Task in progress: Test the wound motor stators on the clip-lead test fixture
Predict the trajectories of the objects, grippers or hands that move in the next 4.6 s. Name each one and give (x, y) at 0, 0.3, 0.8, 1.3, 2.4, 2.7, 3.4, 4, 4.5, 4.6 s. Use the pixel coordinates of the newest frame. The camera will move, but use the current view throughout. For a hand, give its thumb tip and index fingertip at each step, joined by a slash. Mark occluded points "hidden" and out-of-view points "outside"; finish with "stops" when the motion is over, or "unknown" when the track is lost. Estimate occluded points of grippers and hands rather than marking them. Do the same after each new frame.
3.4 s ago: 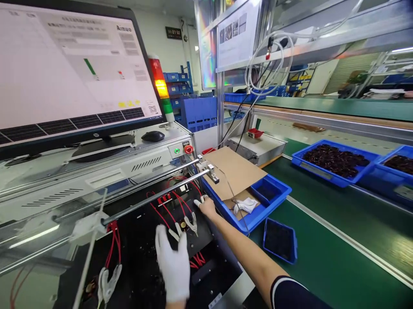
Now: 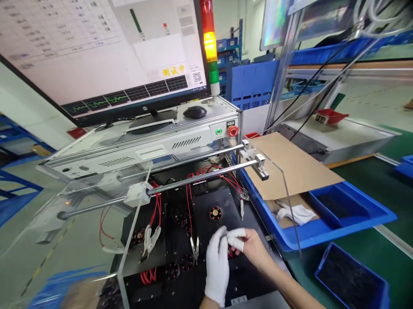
left hand: (222, 234)/(222, 224) (221, 216)/(217, 202) (221, 216)/(217, 203) (221, 217)/(217, 202) (220, 219)/(204, 200) (220, 218)/(203, 200) (217, 215)/(202, 201) (220, 216)/(203, 200) (215, 215)/(202, 201) (215, 217)/(205, 203)
right hand: (227, 234)/(228, 238) (219, 196)/(220, 195) (218, 199)/(219, 198) (220, 199)/(220, 199) (214, 205)/(215, 208) (216, 205)/(215, 208) (216, 210)/(220, 214) (213, 204)/(212, 207) (216, 218)/(216, 217) (217, 220)/(216, 219)

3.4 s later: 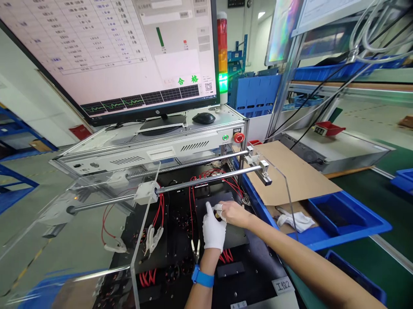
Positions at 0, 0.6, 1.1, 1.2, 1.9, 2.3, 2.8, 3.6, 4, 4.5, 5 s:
white test clip with red lead: (196, 251) (196, 251) (196, 251) (196, 251) (196, 251) (196, 251) (196, 251) (196, 251) (196, 251) (196, 251) (194, 241)
white test clip with red lead: (244, 210) (244, 210) (244, 210) (244, 210) (241, 217) (232, 219) (231, 217) (227, 212) (227, 212) (227, 212) hidden
white test clip with red lead: (247, 200) (247, 200) (247, 200) (247, 200) hidden hidden hidden (246, 204) (245, 219) (239, 216) (241, 210)
left hand: (221, 218)/(207, 203) (223, 219)/(207, 202) (219, 218)/(207, 203) (218, 220)/(209, 205) (223, 227)/(226, 226) (222, 229)/(224, 228) (227, 228)/(231, 229) (219, 228)/(222, 226) (226, 228)/(229, 227) (227, 227)/(230, 226) (207, 245)/(202, 241)
right hand: (220, 213)/(223, 217) (217, 207)/(216, 210) (219, 221)/(219, 221) (220, 223)/(219, 222) (230, 209)/(232, 203) (223, 205)/(228, 206) (224, 201)/(228, 203) (241, 205)/(244, 198) (241, 204)/(241, 196) (239, 202)/(240, 194) (223, 224)/(216, 223)

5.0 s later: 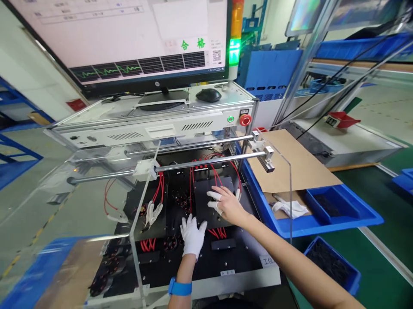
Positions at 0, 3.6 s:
right hand: (219, 206)/(212, 204) (138, 211)/(147, 206)

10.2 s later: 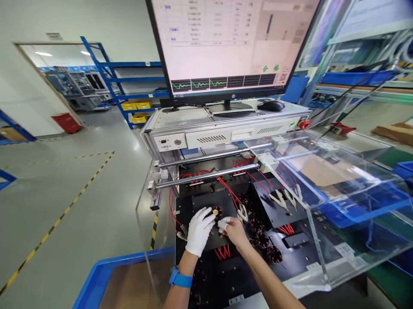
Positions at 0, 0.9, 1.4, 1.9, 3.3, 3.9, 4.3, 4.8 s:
clear sliding safety cover: (323, 185) (323, 185) (323, 185) (323, 185) (323, 185) (323, 185) (323, 185) (262, 188)
white test clip with red lead: (240, 214) (238, 211) (232, 211) (229, 213) (227, 210) stops
white test clip with red lead: (245, 212) hidden hidden hidden (233, 208) stops
white test clip with red lead: (183, 233) (183, 233) (183, 233) (183, 233) (182, 230) (196, 223) stops
left hand: (211, 220)/(216, 215) (221, 225)/(226, 225) (224, 224)/(227, 224) (225, 224)/(228, 225) (186, 229)/(184, 228) (195, 214)/(188, 216) (196, 220)/(186, 217) unknown
right hand: (219, 219)/(219, 225) (236, 204)/(235, 203) (227, 199)/(229, 188) (225, 199)/(227, 191) (232, 195)/(234, 186) (209, 225)/(209, 226) (299, 211)/(302, 196) (331, 178)/(326, 183)

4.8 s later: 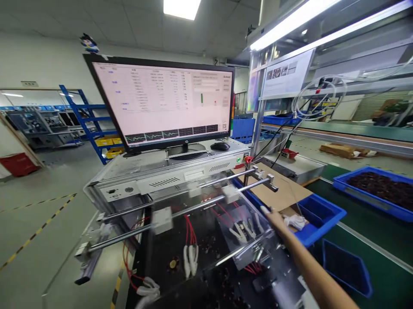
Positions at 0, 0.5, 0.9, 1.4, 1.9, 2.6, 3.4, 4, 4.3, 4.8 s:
clear sliding safety cover: (210, 232) (174, 256) stops
copper-wound motor stator: (240, 228) (240, 228) (240, 228) (313, 277) hidden hidden hidden hidden hidden hidden
copper-wound motor stator: hidden hidden hidden (246, 308) (245, 224) stops
white test clip with red lead: (238, 234) (238, 234) (232, 236) (232, 270) stops
white test clip with red lead: (249, 228) (249, 228) (250, 213) (261, 220) (261, 220) (261, 220) hidden hidden hidden hidden
white test clip with red lead: (259, 224) (250, 208) (254, 210) (257, 211) stops
right hand: (274, 208)/(273, 213) (249, 211)/(249, 200) (253, 216)/(250, 201) (308, 265)/(296, 258) unknown

